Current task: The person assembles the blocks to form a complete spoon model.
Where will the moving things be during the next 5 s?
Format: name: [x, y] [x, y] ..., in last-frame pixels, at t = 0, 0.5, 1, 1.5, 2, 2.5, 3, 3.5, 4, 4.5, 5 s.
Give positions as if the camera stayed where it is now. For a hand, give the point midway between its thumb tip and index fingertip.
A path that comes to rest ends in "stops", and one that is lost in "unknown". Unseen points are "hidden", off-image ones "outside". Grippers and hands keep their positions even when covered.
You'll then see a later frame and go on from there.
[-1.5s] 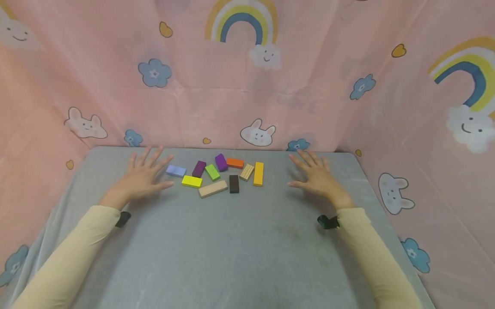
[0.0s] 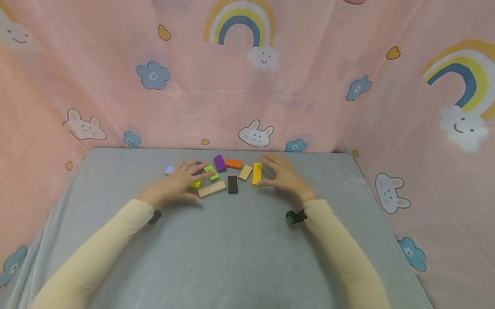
long plain wooden block: [212, 189] [212, 189] [212, 189] [212, 189] [212, 189] [213, 188] [217, 189] [221, 191] [228, 202] [236, 212] [241, 216]
left hand: [216, 189] [220, 191] [222, 192] [221, 191] [221, 190] [221, 190] [226, 191] [231, 192] [241, 203] [249, 212] [253, 217]
right hand: [265, 170] [254, 173] [253, 173] [252, 173] [251, 172] [251, 172] [251, 172] [252, 170] [254, 172] [252, 176] [250, 178]

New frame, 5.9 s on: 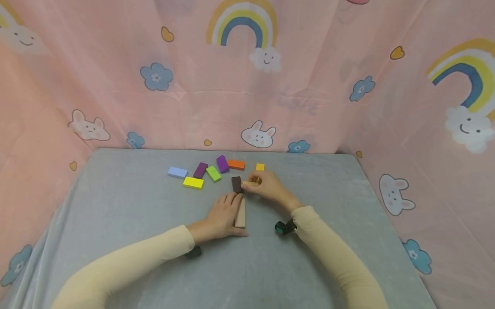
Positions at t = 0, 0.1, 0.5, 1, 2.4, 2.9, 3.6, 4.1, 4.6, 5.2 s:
short striped wooden block: [250, 184] [250, 184] [249, 191] [244, 193] [239, 192] stops
left hand: [252, 213] [251, 214] [245, 225] [243, 228] unknown
right hand: [252, 185] [252, 186] [252, 193] [248, 194] [248, 192] [250, 193] [250, 193] [249, 190] [243, 178] [241, 179]

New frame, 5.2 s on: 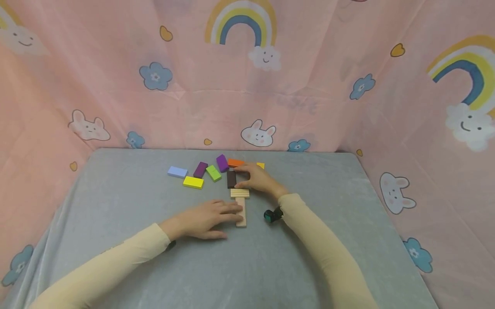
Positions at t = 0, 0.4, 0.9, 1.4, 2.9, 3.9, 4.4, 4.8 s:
dark brown block: [231, 179] [232, 179] [232, 179] [232, 179] [251, 203] [241, 239] stops
right hand: [241, 178] [241, 178] [241, 178] [241, 178] [260, 203] [251, 238] stops

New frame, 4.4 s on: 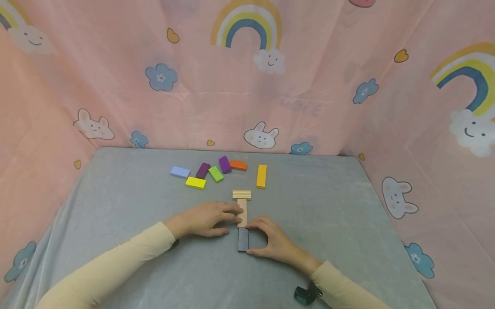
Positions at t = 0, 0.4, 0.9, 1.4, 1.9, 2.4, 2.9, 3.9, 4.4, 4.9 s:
bright purple block: [224, 164] [224, 164] [224, 164] [224, 164] [224, 164] [224, 164] [224, 164] [243, 170] [256, 203] [245, 254]
right hand: [253, 238] [252, 239] [253, 237] [258, 191] [242, 162] [234, 161] [232, 162] [252, 170] [265, 203] [254, 251]

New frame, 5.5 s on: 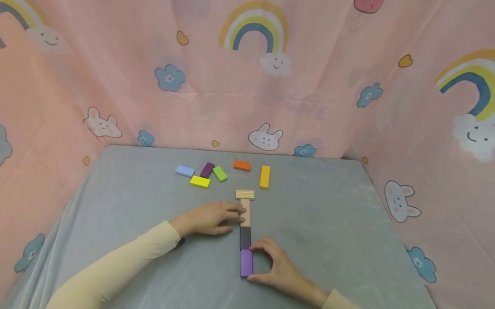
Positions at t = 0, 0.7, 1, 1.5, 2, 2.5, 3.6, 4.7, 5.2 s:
right hand: [254, 262] [254, 262] [254, 263] [253, 263] [253, 264] [254, 265] [270, 207] [271, 183] [272, 183]

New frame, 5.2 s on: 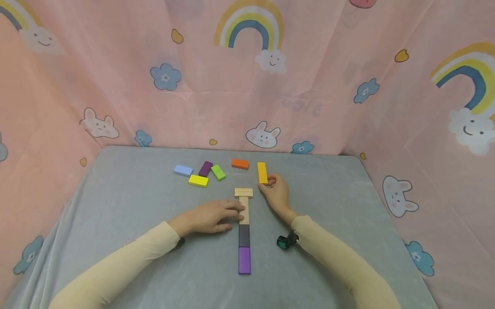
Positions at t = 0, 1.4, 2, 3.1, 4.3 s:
long golden yellow block: [262, 173] [261, 173] [259, 171] [248, 179] [244, 183]

